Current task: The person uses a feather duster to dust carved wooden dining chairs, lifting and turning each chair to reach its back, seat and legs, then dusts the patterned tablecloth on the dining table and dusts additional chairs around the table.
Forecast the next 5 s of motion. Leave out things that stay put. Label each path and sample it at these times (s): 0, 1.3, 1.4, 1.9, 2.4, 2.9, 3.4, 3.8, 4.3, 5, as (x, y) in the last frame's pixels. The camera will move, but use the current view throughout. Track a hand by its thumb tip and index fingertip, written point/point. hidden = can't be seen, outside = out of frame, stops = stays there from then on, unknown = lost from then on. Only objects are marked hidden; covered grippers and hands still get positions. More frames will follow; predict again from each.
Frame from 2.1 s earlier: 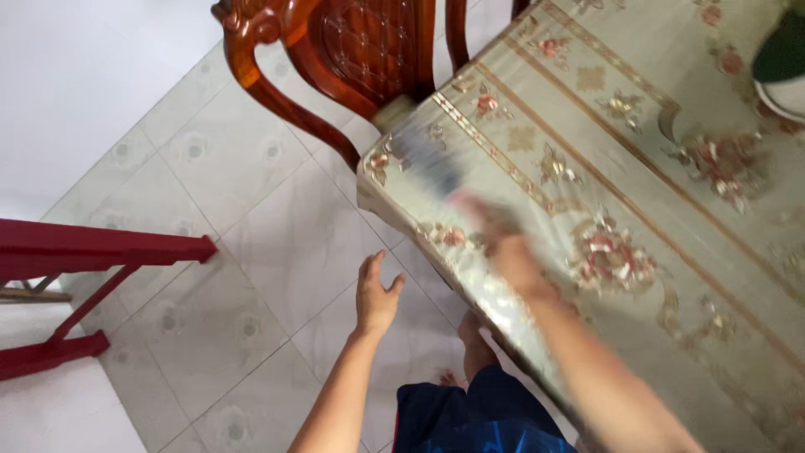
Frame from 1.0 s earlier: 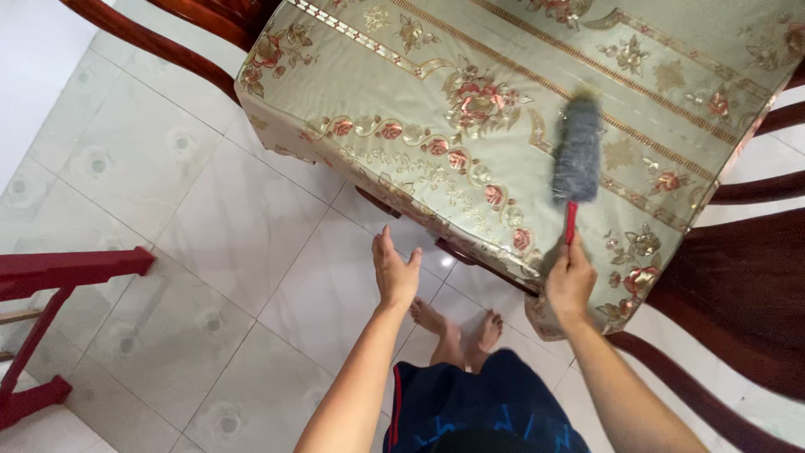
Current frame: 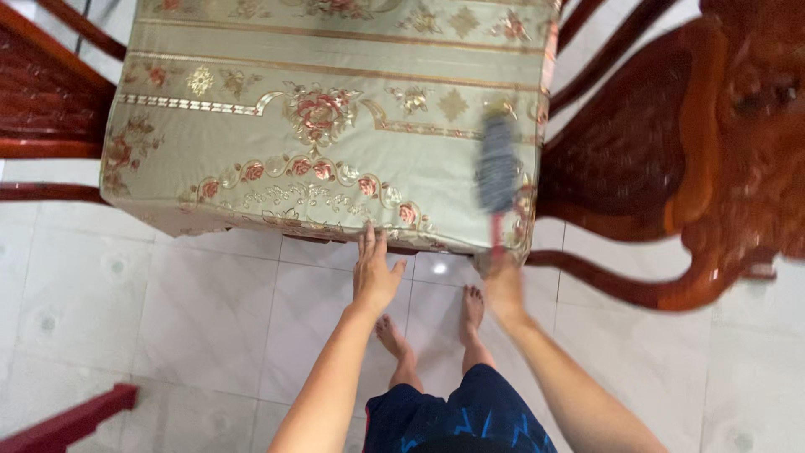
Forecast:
grey feather duster with red handle: (498, 174) (256, 201) (310, 112) (279, 103) (291, 31) outside outside outside (196, 126) (193, 171)
left hand: (403, 262)/(381, 230) (275, 248)/(235, 233) (281, 232)/(243, 214) (303, 189)/(263, 165) (266, 154)/(229, 123) (228, 105)/(199, 55) (195, 92)/(207, 56) (196, 85)/(210, 53) (177, 139)/(137, 125) (159, 236)/(117, 237)
right hand: (484, 263)/(488, 254) (343, 233)/(333, 223) (377, 174)/(377, 163) (363, 136)/(351, 124) (345, 79)/(342, 77) (327, 62)/(322, 61) outside (260, 26)/(259, 19) (280, 130)/(269, 126) (268, 199)/(270, 200)

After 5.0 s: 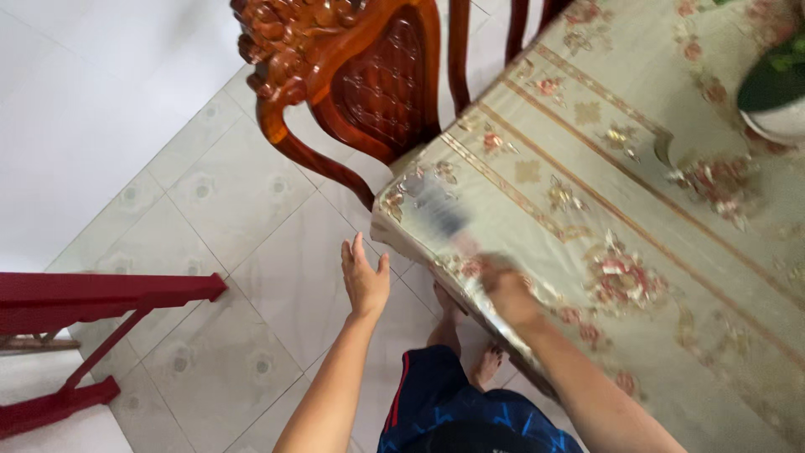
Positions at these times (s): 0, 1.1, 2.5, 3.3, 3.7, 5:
grey feather duster with red handle: (440, 211) (679, 417) (593, 189) (768, 235) outside outside
left hand: (386, 255)/(356, 233) (468, 278)/(479, 240) (525, 248)/(541, 197) (690, 310)/(756, 264) (677, 315)/(743, 282) (556, 370)/(617, 362)
right hand: (487, 284)/(484, 281) outside (585, 282)/(582, 280) (708, 332)/(725, 317) outside outside

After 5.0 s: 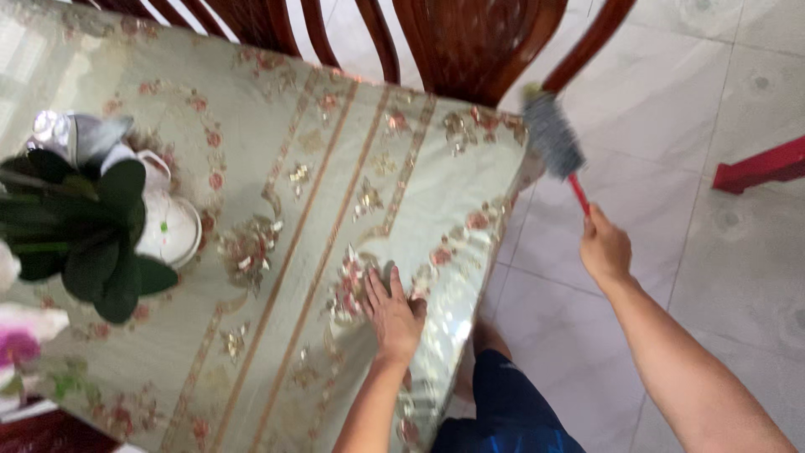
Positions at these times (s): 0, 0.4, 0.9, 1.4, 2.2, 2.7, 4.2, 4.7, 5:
grey feather duster with red handle: (556, 142) (528, 176) (492, 218) (410, 377) outside outside outside outside outside
left hand: (423, 302)/(389, 265) (423, 357)/(384, 323) (386, 428)/(342, 418) outside outside outside outside outside outside
right hand: (582, 217)/(582, 206) (561, 255)/(557, 251) (540, 281)/(541, 276) (503, 394)/(485, 382) outside outside outside outside outside

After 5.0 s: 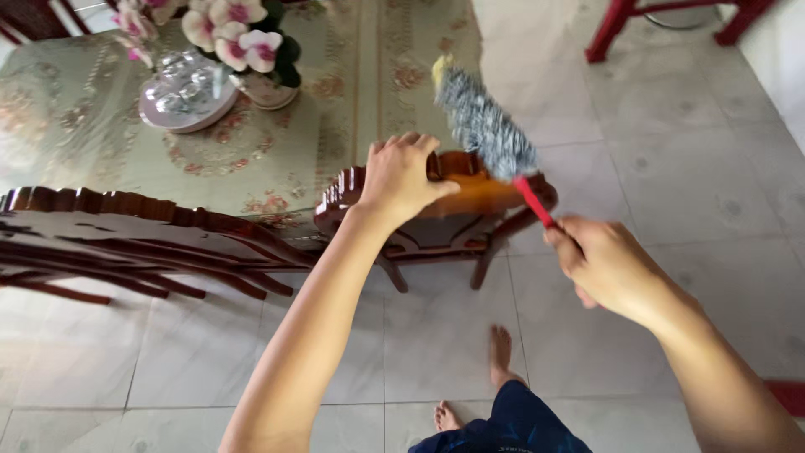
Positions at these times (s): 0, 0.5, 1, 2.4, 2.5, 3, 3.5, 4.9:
grey feather duster with red handle: (491, 132) (471, 175) (464, 248) (417, 343) (415, 334) (360, 349) (366, 317) (351, 311)
carved wooden dining chair: (434, 208) (436, 221) (435, 257) (481, 338) (478, 345) (481, 319) (475, 328) (479, 334)
left hand: (454, 191)/(435, 150) (440, 190)/(431, 155) (414, 251)/(418, 221) (372, 377)/(378, 343) (372, 380)/(373, 346) (362, 341)/(369, 327) (364, 355)/(370, 333) (355, 352)/(357, 334)
right hand: (551, 238)/(557, 256) (488, 302)/(489, 312) (467, 370)/(473, 369) outside outside outside (368, 431)/(372, 437) (362, 426)/(372, 426)

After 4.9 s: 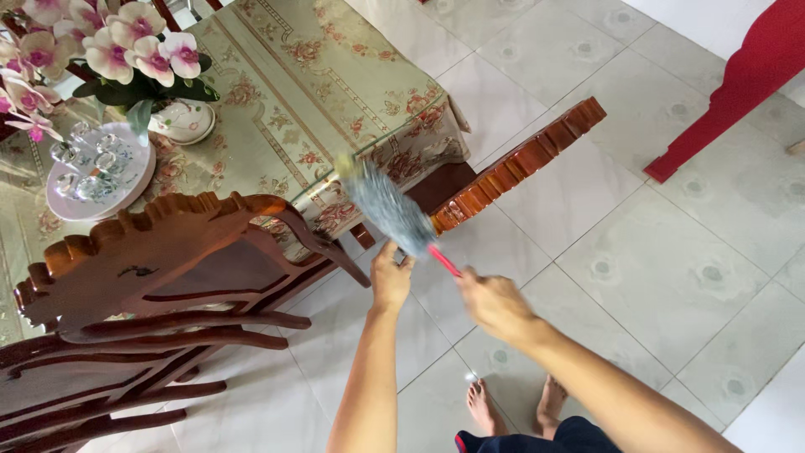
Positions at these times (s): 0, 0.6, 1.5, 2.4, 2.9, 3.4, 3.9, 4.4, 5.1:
grey feather duster with red handle: (394, 214) (445, 227) (447, 129) (529, 215) (511, 185) (532, 118) (590, 176) (588, 166) (604, 168)
carved wooden dining chair: (491, 189) (492, 178) (507, 167) (505, 160) (512, 170) (507, 179) (515, 186) (502, 195) (521, 187)
left hand: (414, 255)/(406, 241) (438, 225)/(430, 207) (471, 211)/(440, 192) (473, 194)/(455, 171) (486, 200)/(468, 168) (520, 178)/(491, 148) (539, 183)/(518, 142) (546, 181)/(536, 148) (561, 162)/(548, 136)
right hand: (463, 286)/(469, 284) (516, 316)/(516, 307) (511, 212)/(506, 209) (598, 309)/(597, 299) (574, 276)/(571, 281) (582, 205)/(581, 217) (648, 262)/(642, 261) (647, 244)/(638, 242) (668, 239)/(658, 236)

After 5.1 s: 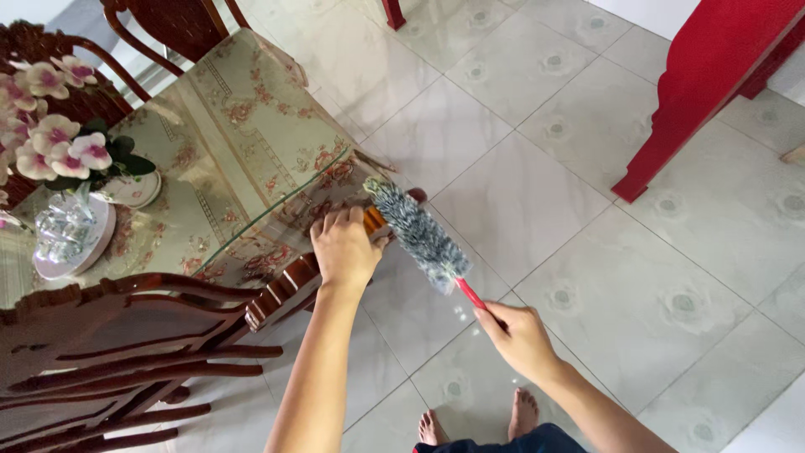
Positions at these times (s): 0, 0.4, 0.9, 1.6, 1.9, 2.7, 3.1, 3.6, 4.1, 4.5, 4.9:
grey feather duster with red handle: (423, 239) (393, 200) (384, 153) (385, 141) (384, 157) (357, 149) (383, 186) (369, 176) (359, 191) (357, 214) (345, 250)
carved wooden dining chair: (333, 264) (333, 265) (314, 249) (306, 224) (295, 222) (275, 199) (282, 211) (310, 204) (319, 224) (331, 247) (343, 285)
left hand: (382, 235)/(359, 214) (383, 232)/(358, 213) (363, 213)/(354, 187) (364, 180)/(363, 179) (361, 178)/(352, 170) (342, 167)/(325, 151) (350, 176)/(331, 161) (363, 167)/(329, 160) (313, 208)/(301, 206) (327, 236)/(288, 242) (293, 302)/(249, 326)
right hand: (478, 312)/(475, 306) (442, 262)/(453, 272) (425, 213)/(427, 218) (442, 194)/(431, 187) (462, 171)/(454, 171) (391, 211)/(394, 219) (437, 231)/(427, 231) (441, 162)/(430, 165) (426, 154)/(421, 161) (425, 172)/(418, 179) (407, 203)/(396, 206)

